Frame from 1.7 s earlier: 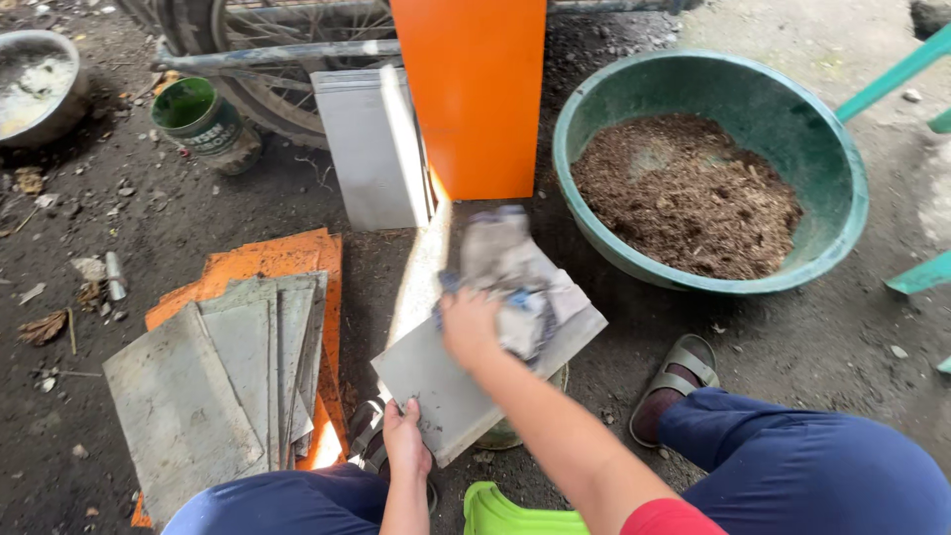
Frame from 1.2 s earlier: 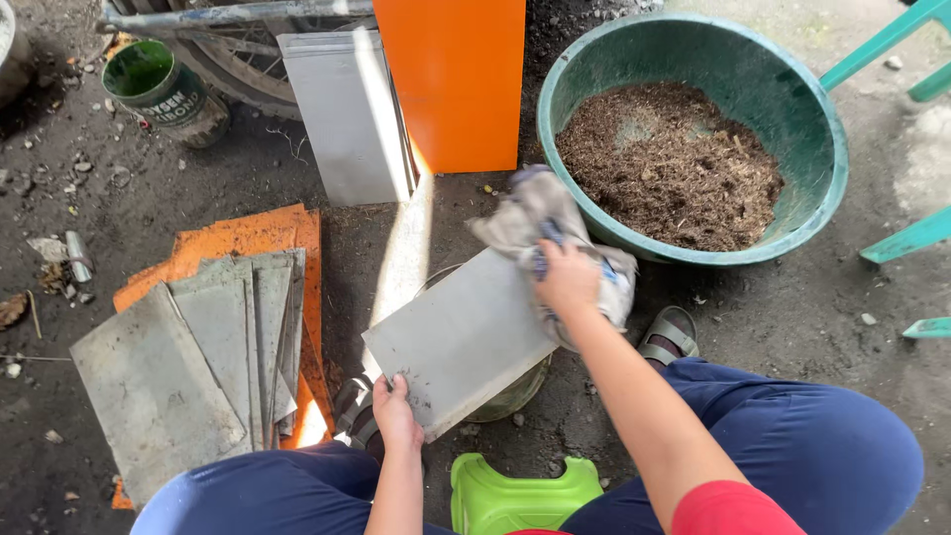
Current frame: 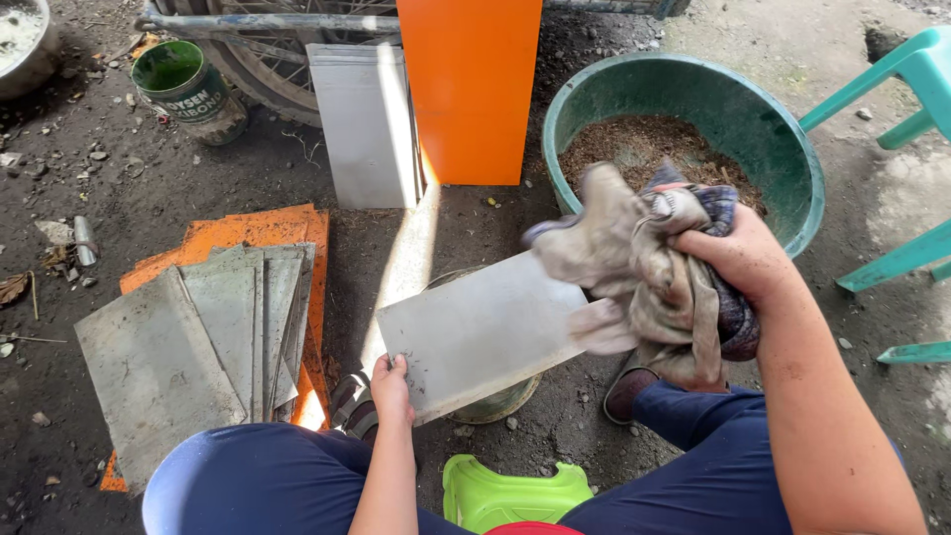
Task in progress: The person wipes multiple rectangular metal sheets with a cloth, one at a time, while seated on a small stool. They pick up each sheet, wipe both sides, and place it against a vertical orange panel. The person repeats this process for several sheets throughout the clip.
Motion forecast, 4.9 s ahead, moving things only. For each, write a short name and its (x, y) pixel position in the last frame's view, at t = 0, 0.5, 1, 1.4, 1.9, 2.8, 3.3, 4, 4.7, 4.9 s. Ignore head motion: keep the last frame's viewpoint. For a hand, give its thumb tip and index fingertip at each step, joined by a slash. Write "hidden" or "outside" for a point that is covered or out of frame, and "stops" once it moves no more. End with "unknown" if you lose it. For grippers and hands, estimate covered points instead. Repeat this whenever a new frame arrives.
rectangular gray metal sheet: (487, 334) (480, 334) (498, 333) (481, 343) (474, 331) (463, 313) (436, 261) (463, 367) (511, 323) (435, 309)
beige and blue cloth rag: (654, 267) (531, 315) (466, 320) (569, 266) (581, 333) (658, 281) (663, 281) (566, 278) (427, 244) (432, 194)
left hand: (400, 352)/(399, 346) (405, 354)/(407, 347) (407, 362)/(407, 350) (400, 368)/(401, 360) (395, 365)/(394, 359) (552, 310)/(555, 294) (337, 191)/(335, 196) (365, 369)/(375, 367) (383, 300)/(377, 289) (350, 281)/(351, 285)
right hand: (675, 245)/(666, 218) (501, 360)/(499, 297) (449, 331)/(446, 311) (537, 269)/(546, 248) (540, 355)/(548, 323) (663, 266)/(681, 248) (659, 262)/(680, 241) (524, 283)/(530, 270) (386, 282)/(379, 210) (413, 245)/(409, 163)

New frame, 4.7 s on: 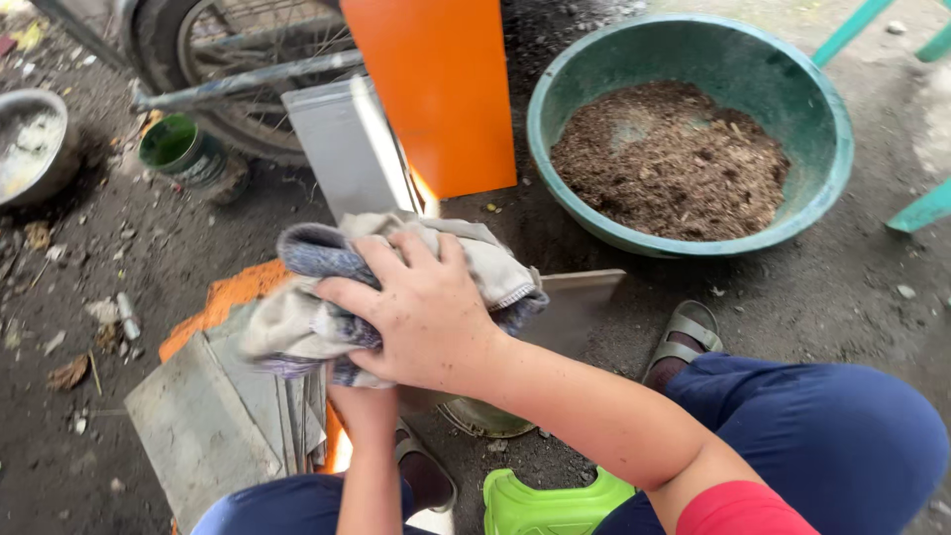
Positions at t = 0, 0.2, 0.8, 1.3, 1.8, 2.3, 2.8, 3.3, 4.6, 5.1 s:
rectangular gray metal sheet: (513, 342) (430, 343) (433, 317) (421, 339) (416, 332) (419, 312) (480, 286) (477, 314) (470, 290) (408, 308)
beige and blue cloth rag: (389, 294) (378, 247) (631, 217) (510, 242) (539, 257) (570, 276) (638, 122) (574, 174) (553, 315) (598, 285)
left hand: (379, 340)/(372, 331) (340, 331)/(341, 334) (313, 348)/(316, 352) (317, 362)/(325, 370) (303, 385)/(312, 388) (293, 385)/(300, 388) (426, 363)/(424, 356) (466, 262)/(412, 204) (433, 262)/(410, 258) (283, 294)/(286, 305)
right hand: (355, 339)/(331, 273) (371, 300)/(345, 224) (588, 199)/(601, 167) (483, 269)/(477, 230) (551, 256)/(542, 234) (548, 282)/(547, 250) (552, 215)/(540, 174) (494, 258)/(485, 215) (531, 313)/(537, 282) (578, 291)/(589, 266)

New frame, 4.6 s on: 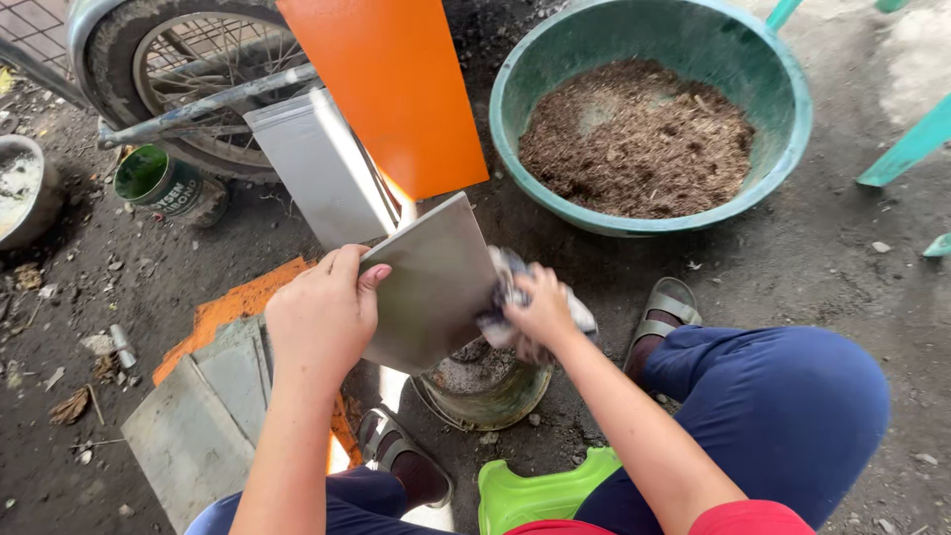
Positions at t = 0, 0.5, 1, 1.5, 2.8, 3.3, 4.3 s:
rectangular gray metal sheet: (423, 290) (383, 313) (445, 366) (387, 290) (471, 314) (486, 337) (476, 353)
beige and blue cloth rag: (528, 305) (568, 271) (512, 307) (624, 227) (474, 345) (616, 234) (540, 281)
left hand: (384, 267)/(361, 265) (255, 312)/(260, 322) (364, 390)/(372, 388) (287, 346)/(301, 359) (466, 410)/(451, 399) (452, 412)/(440, 399) (427, 398)/(427, 393)
right hand: (505, 305)/(509, 274) (548, 279)/(558, 253) (454, 333)/(459, 318) (607, 213)/(620, 189) (426, 397)/(409, 376) (582, 229)/(578, 210) (493, 303)/(494, 293)

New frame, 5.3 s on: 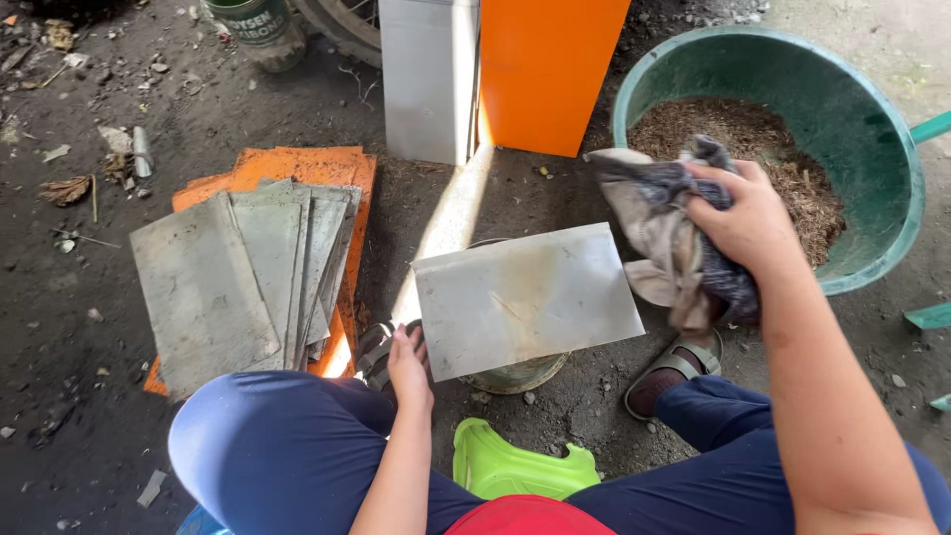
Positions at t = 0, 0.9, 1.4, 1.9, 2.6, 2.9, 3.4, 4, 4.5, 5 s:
rectangular gray metal sheet: (528, 300) (539, 296) (523, 299) (537, 295) (518, 293) (509, 298) (521, 296) (515, 300) (518, 279) (496, 288)
beige and blue cloth rag: (681, 235) (508, 287) (614, 301) (505, 334) (644, 324) (573, 320) (631, 247) (636, 252) (686, 234) (540, 232)
left hand: (397, 334)/(403, 325) (451, 356)/(437, 332) (409, 309)/(401, 306) (431, 278)/(448, 281) (417, 293)/(421, 298) (426, 311)/(418, 304) (420, 314)/(417, 323) (420, 322)/(418, 334) (428, 231)/(429, 227) (429, 259)/(427, 243)
right hand: (689, 210)/(688, 174) (470, 305)/(463, 289) (572, 306)/(567, 278) (457, 369)/(450, 359) (583, 331)/(578, 310) (531, 332)/(524, 321) (577, 261)/(572, 243) (594, 248)/(591, 235) (705, 227)/(698, 186) (503, 265)/(492, 226)

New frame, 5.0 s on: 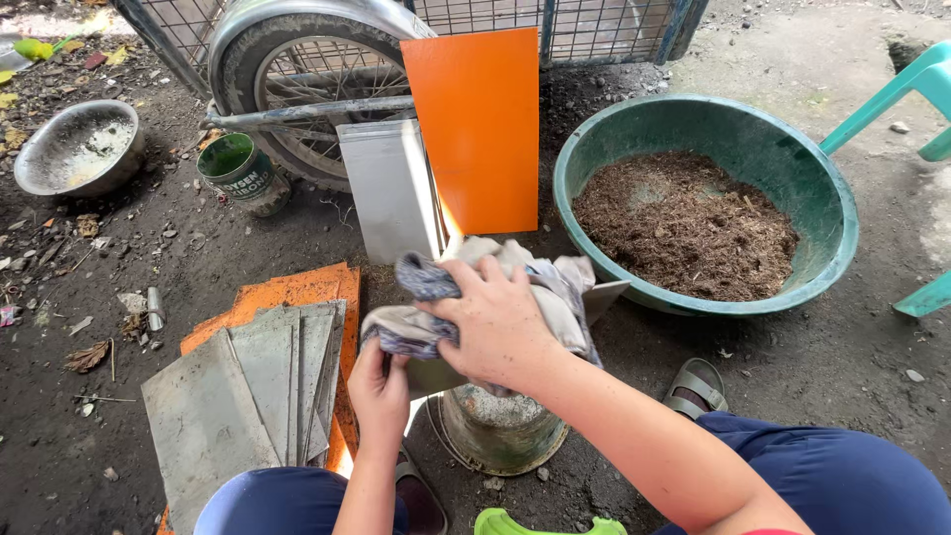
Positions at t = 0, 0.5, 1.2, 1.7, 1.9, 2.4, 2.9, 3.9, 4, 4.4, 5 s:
rectangular gray metal sheet: (468, 364) (473, 347) (490, 306) (507, 310) (490, 309) (509, 329) (503, 324) (461, 362) (480, 373) (498, 403) (416, 345)
beige and blue cloth rag: (483, 305) (639, 320) (637, 283) (633, 264) (623, 266) (582, 289) (552, 353) (638, 306) (622, 314) (525, 368) (651, 291)
left hand: (401, 350)/(397, 335) (372, 375)/(373, 371) (389, 385)/(389, 377) (444, 381)/(435, 374) (392, 367)/(347, 358) (521, 312)/(492, 245) (499, 295)/(468, 296) (350, 356)/(358, 358) (382, 364)/(392, 369) (416, 409)/(425, 403) (329, 379)/(341, 381)
right hand: (456, 341)/(441, 308) (643, 298)/(642, 276) (627, 273)/(626, 253) (625, 251)/(630, 222) (614, 261)/(620, 234) (575, 283)/(577, 255) (538, 331)/(542, 307) (638, 295)/(639, 268) (613, 308)/(616, 272) (475, 404)/(464, 390) (652, 275)/(655, 243)

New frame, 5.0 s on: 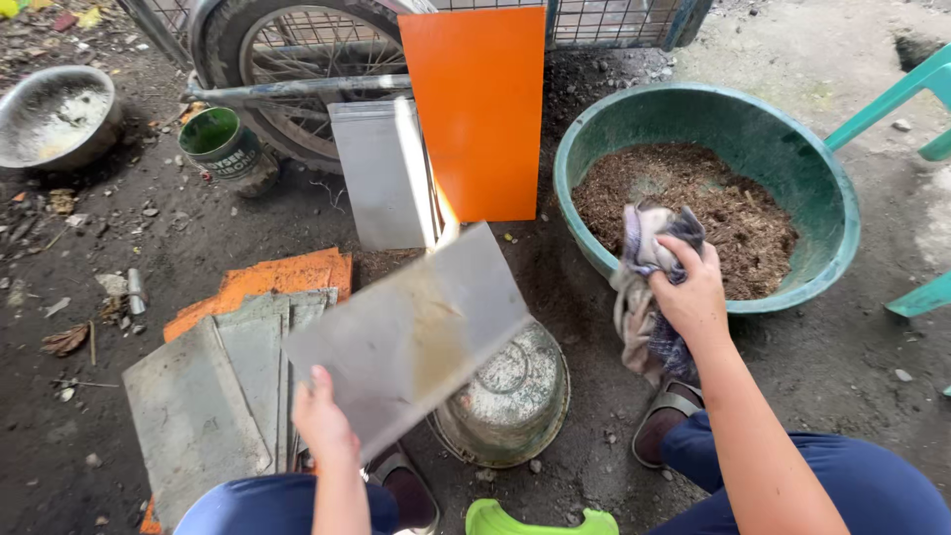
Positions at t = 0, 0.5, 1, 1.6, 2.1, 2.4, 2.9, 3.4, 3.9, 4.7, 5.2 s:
rectangular gray metal sheet: (412, 339) (430, 372) (331, 230) (386, 198) (385, 191) (384, 176) stops
beige and blue cloth rag: (654, 290) (487, 358) (521, 349) (515, 374) stops
left hand: (320, 372)/(333, 373) (354, 409)/(358, 396) (261, 247)/(254, 248) (374, 180)/(379, 179) (380, 169)/(379, 162) (377, 175)/(384, 150) (371, 243)/(376, 201) (368, 325)/(364, 279) (352, 325)/(343, 284) (357, 326)/(344, 286) (371, 304)/(353, 260)
right hand: (655, 273)/(660, 241) (458, 405)/(452, 381) (493, 382)/(482, 351) (492, 426)/(496, 413) (502, 424)/(497, 403) (506, 434)/(500, 414) (488, 426)/(479, 404) (654, 262)/(662, 245) (675, 307)/(681, 293) (555, 230)/(551, 226) (391, 257)/(382, 248)

